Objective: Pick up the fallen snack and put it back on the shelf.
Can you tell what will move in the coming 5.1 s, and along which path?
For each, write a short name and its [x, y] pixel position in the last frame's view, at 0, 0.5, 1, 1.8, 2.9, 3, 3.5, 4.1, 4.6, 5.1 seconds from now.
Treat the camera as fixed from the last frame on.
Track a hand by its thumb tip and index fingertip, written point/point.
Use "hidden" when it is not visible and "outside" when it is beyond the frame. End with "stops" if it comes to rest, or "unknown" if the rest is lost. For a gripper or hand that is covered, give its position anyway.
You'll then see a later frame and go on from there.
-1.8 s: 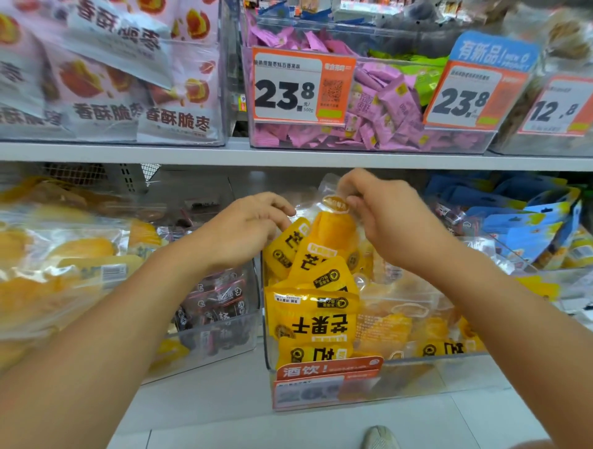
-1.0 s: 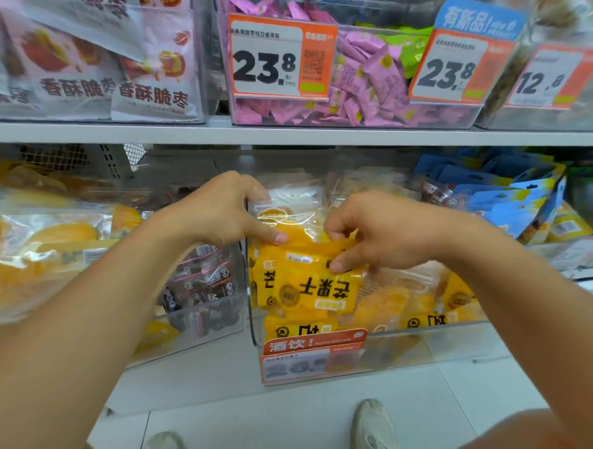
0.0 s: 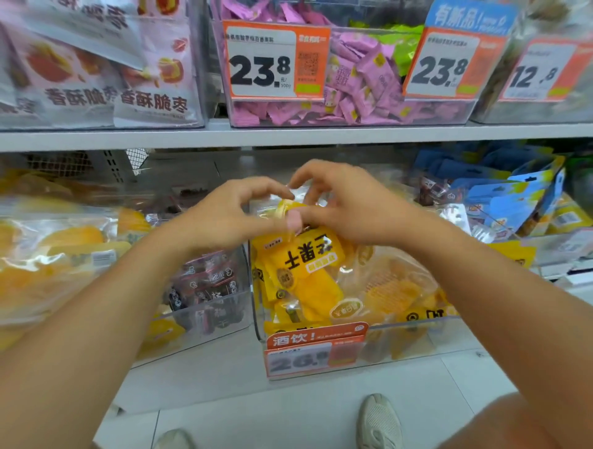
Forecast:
yellow dried mango pouch: [312, 275] [311, 281] [311, 281] [311, 281] [326, 263] [310, 271] [287, 253] [306, 259] [291, 235] [283, 255]
yellow dried mango pouch: hidden [309, 185] [328, 221] [309, 223] hidden hidden hidden hidden hidden hidden
yellow dried mango pouch: hidden hidden hidden hidden hidden hidden [345, 249] [365, 206] [385, 164] [340, 184]
left hand: [302, 218]/[297, 203] [292, 254]/[296, 213] [274, 206]/[284, 174] [284, 222]/[300, 212] [277, 204]/[290, 210] [281, 201]/[295, 213] [283, 242]/[266, 242] [316, 257]/[302, 228] [299, 228]/[283, 202] [291, 238]/[284, 197]
right hand: [287, 216]/[289, 188] [334, 203]/[336, 186] [354, 205]/[353, 201] [332, 224]/[337, 221] [309, 240]/[307, 233] [282, 247]/[287, 225] [343, 214]/[338, 216] [325, 269]/[344, 253] [403, 164]/[410, 166] [350, 230]/[370, 170]

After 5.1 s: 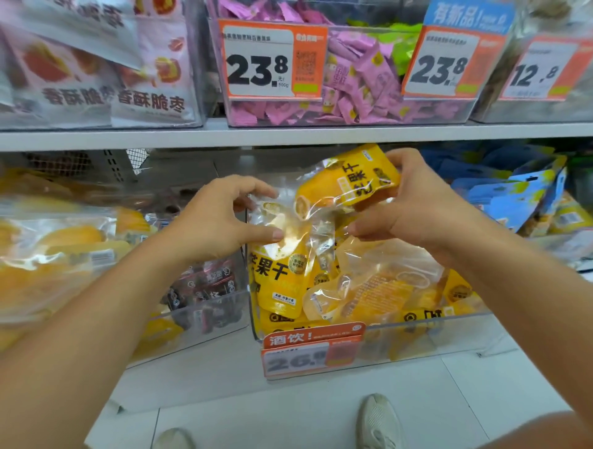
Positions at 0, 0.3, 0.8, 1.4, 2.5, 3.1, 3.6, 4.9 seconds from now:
yellow dried mango pouch: [281, 255] [283, 263] [284, 269] [280, 275] hidden hidden hidden hidden
yellow dried mango pouch: [338, 183] [313, 204] [330, 216] [329, 186] [301, 277] [284, 267] [282, 266] hidden
yellow dried mango pouch: hidden hidden hidden hidden hidden hidden [349, 263] [293, 286]
left hand: [289, 238]/[282, 197] [291, 242]/[290, 206] [297, 249]/[296, 192] [280, 227]/[263, 219] [300, 258]/[291, 228] [290, 218]/[280, 218] [286, 211]/[286, 215] [301, 273]/[296, 178]
right hand: [348, 230]/[368, 169] [330, 202]/[340, 221] [319, 247]/[320, 172] [338, 164]/[362, 175] [306, 239]/[342, 248] [310, 314]/[315, 320] [329, 231]/[324, 223] [301, 219]/[292, 225]

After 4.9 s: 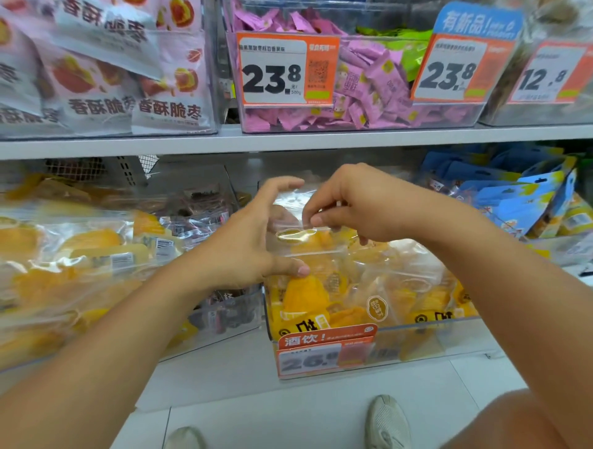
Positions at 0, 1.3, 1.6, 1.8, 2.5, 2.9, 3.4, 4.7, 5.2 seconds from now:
yellow dried mango pouch: [306, 287] [306, 291] [307, 292] [307, 289] [307, 286] [308, 291] [305, 288] [313, 263] hidden
yellow dried mango pouch: hidden hidden hidden hidden hidden [378, 216] [357, 229] stops
yellow dried mango pouch: [361, 310] [361, 310] [361, 310] [361, 310] [361, 310] [361, 310] [361, 310] [337, 309] [308, 320]
left hand: [313, 274]/[308, 182] [311, 257]/[280, 248] [310, 256]/[277, 247] [312, 257]/[279, 247] [311, 253]/[279, 245] [312, 260]/[284, 249] [311, 258]/[319, 223] [316, 289]/[330, 229] [286, 254]/[307, 205]
right hand: [313, 221]/[304, 228] [399, 242]/[403, 238] [445, 224]/[448, 222] [428, 233]/[405, 223] [364, 256]/[351, 269] [419, 208]/[414, 200] [359, 274]/[370, 271] [362, 275]/[375, 281] [274, 313]/[273, 306]

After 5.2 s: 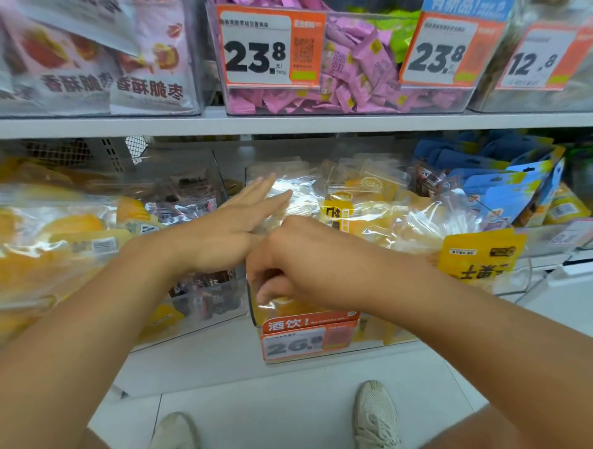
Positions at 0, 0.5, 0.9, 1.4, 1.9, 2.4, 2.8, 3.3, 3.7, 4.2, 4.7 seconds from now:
yellow dried mango pouch: [352, 218] [352, 218] [352, 218] [352, 218] [352, 218] [352, 218] [352, 218] [352, 218] [352, 218] [370, 202] [367, 214]
yellow dried mango pouch: [292, 305] [294, 300] [304, 293] stops
left hand: [273, 241]/[294, 192] [299, 233]/[288, 181] [271, 195]/[274, 180] [258, 196]/[253, 209] [265, 194]/[253, 202] [268, 190]/[267, 167] [266, 187]/[261, 154] [265, 189]/[265, 163] [272, 187]/[270, 174] [332, 221]/[326, 197] [348, 217]/[353, 198]
right hand: [257, 298]/[256, 291] [302, 294]/[311, 292] [311, 204]/[320, 192] [281, 202]/[285, 207] [315, 189]/[324, 167] [310, 183]/[318, 183] [305, 172]/[307, 182] [290, 177]/[296, 186] [322, 173]/[320, 181] [365, 204]/[394, 197] [360, 193]/[343, 190]

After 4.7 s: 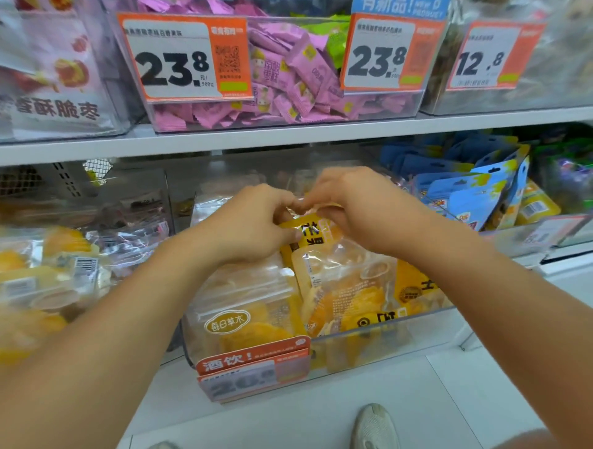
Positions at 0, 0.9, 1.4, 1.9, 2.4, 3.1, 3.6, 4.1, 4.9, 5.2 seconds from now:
yellow dried mango pouch: hidden hidden hidden hidden [330, 257] [331, 263] [333, 227] [314, 261] [335, 217] [335, 217]
left hand: [303, 234]/[310, 213] [295, 232]/[303, 233] [281, 228]/[286, 238] [285, 210]/[276, 238] [300, 312]/[295, 295] [313, 231]/[303, 198] [291, 259]/[296, 212] [289, 235]/[314, 241] [331, 284]/[299, 283] [315, 289]/[296, 280]
right hand: [314, 208]/[297, 205] [281, 264]/[292, 263] [291, 258]/[291, 262] [285, 256]/[289, 263] [367, 274]/[350, 248] [322, 253]/[314, 199] [370, 218]/[383, 205] [306, 241]/[312, 243] [324, 289]/[307, 281] [319, 285]/[307, 269]

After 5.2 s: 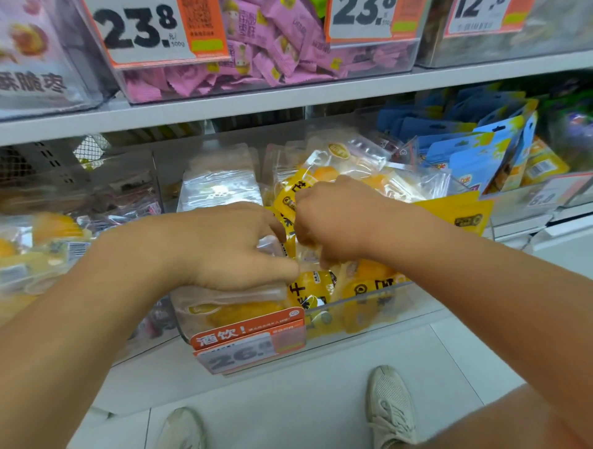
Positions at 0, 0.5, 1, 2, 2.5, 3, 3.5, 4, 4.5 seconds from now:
small dark dried bayberry packet: hidden hidden hidden [311, 292] [311, 292] [311, 280] [304, 221] [281, 188] [271, 181]
left hand: [308, 260]/[290, 254] [289, 247]/[280, 254] [287, 246]/[288, 237] [292, 246]/[283, 251] unknown
right hand: [315, 258]/[303, 242] [301, 307]/[302, 261] [303, 265]/[310, 265] [301, 294]/[308, 284] [317, 300]/[299, 269] [314, 273]/[320, 267] [308, 196]/[318, 205] [318, 287]/[308, 262] [315, 243]/[307, 232]

